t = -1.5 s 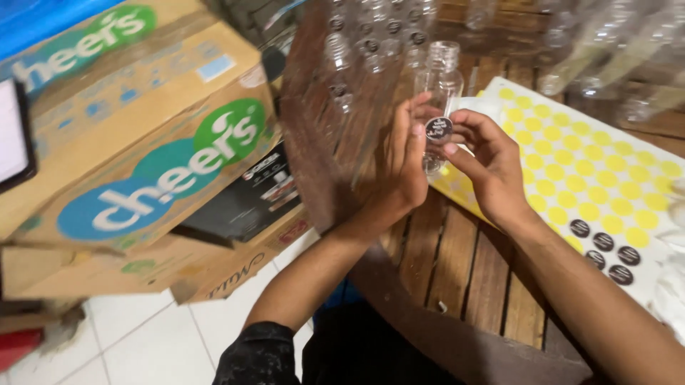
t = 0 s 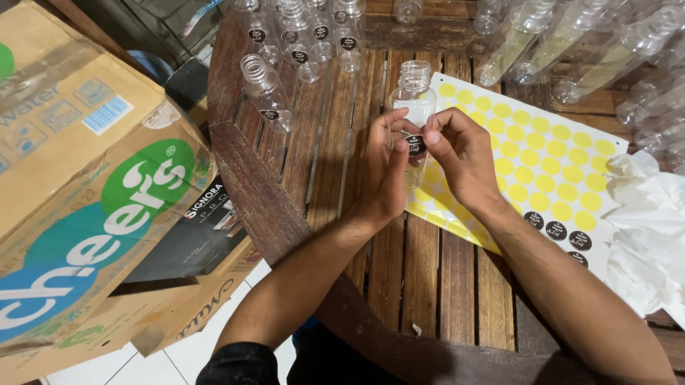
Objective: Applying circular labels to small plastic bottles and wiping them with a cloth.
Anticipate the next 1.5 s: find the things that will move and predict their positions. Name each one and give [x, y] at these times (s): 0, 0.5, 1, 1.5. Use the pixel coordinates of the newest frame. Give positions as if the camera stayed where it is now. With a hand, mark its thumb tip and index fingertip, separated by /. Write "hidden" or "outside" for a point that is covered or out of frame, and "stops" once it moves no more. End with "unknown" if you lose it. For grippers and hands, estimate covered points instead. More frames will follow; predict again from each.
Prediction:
round black label: [415, 144] [403, 137] [415, 144] [415, 146]
left hand: [399, 142]/[406, 113] [379, 136]/[394, 111] [386, 141]/[406, 110] [388, 141]/[407, 115]
right hand: [425, 133]/[422, 137] [404, 147]/[414, 134] [407, 147]/[420, 135] [417, 140]/[441, 110]

